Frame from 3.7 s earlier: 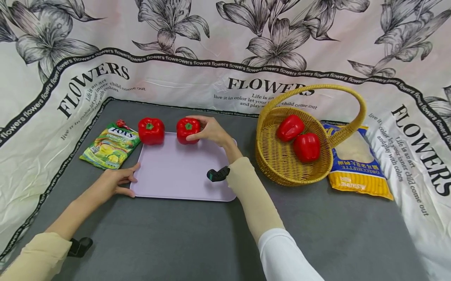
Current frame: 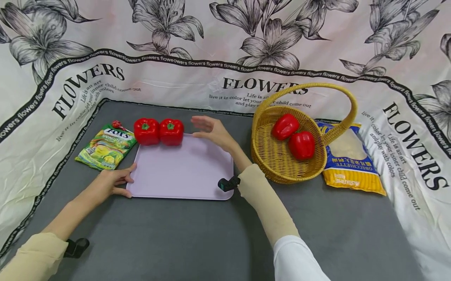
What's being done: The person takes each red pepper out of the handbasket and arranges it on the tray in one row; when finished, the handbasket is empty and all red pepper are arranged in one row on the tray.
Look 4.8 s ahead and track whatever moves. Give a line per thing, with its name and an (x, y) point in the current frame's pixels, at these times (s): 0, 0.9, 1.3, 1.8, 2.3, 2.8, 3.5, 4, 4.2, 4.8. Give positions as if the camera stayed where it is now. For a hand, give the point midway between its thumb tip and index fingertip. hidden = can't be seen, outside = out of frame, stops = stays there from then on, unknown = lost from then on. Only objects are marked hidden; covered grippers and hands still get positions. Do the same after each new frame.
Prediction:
red bell pepper: (302, 145) (302, 145) (302, 145) (302, 145) (301, 145) (298, 147) (291, 154) (290, 153) (288, 155) (281, 159)
right hand: (197, 127) (233, 138) (256, 140) (297, 132) (311, 128) (308, 131) (296, 144) (295, 147) (294, 150) (278, 153)

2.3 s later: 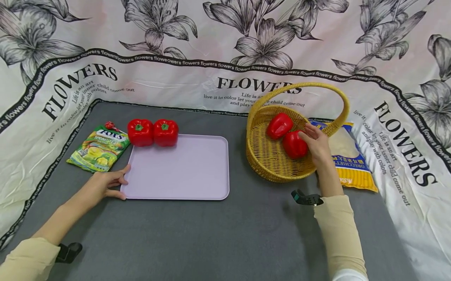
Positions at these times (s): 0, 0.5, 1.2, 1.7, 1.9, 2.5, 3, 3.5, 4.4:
red bell pepper: (295, 144) (293, 146) (285, 153) (285, 152) (283, 154) (275, 158) (272, 159) (274, 154) (279, 147)
right hand: (305, 127) (302, 130) (290, 143) (289, 146) (289, 149) (273, 152) (272, 161) (273, 155) (279, 142)

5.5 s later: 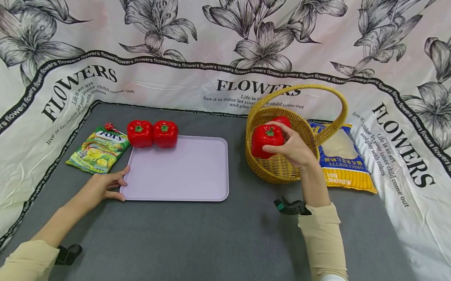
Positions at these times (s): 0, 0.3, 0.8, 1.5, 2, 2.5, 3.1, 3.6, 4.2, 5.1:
red bell pepper: (267, 140) (255, 140) (238, 139) (215, 141) (208, 140) (203, 137) (197, 135) (195, 134) (193, 135) (194, 138)
right hand: (267, 135) (257, 134) (239, 134) (216, 138) (209, 137) (203, 134) (198, 131) (196, 130) (194, 131) (199, 134)

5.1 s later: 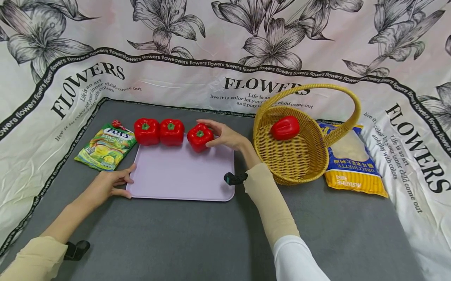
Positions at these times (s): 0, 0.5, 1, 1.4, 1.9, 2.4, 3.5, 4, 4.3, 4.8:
right hand: (206, 133) (207, 131) (205, 131) (203, 130) (203, 129) (203, 131) (216, 131) (226, 132) (236, 133) (260, 141)

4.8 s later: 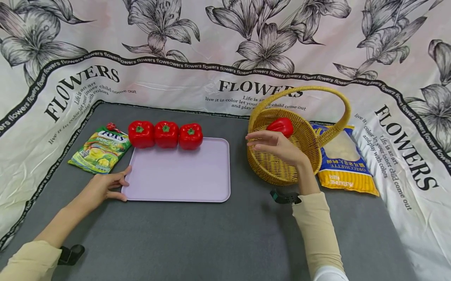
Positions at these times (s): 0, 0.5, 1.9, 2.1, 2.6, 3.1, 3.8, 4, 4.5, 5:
red bell pepper: (280, 128) (280, 128) (279, 129) (279, 129) (278, 129) (271, 127) (265, 125) (264, 126) (263, 127) (263, 129)
right hand: (254, 142) (275, 133) (294, 125) (293, 124) (289, 125) (281, 126) (276, 124) (275, 123) (272, 122) (268, 124)

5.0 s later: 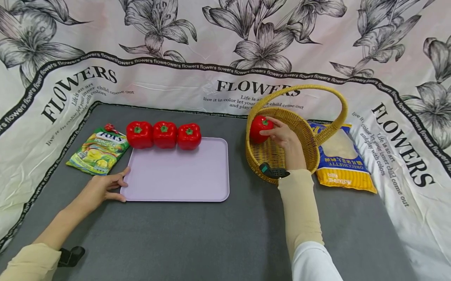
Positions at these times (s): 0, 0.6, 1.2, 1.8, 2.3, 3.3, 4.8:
red bell pepper: (261, 129) (260, 130) (262, 132) (265, 134) (257, 141) (224, 142) (216, 138)
right hand: (266, 124) (261, 125) (262, 126) (265, 129) (257, 136) (222, 141) (216, 134)

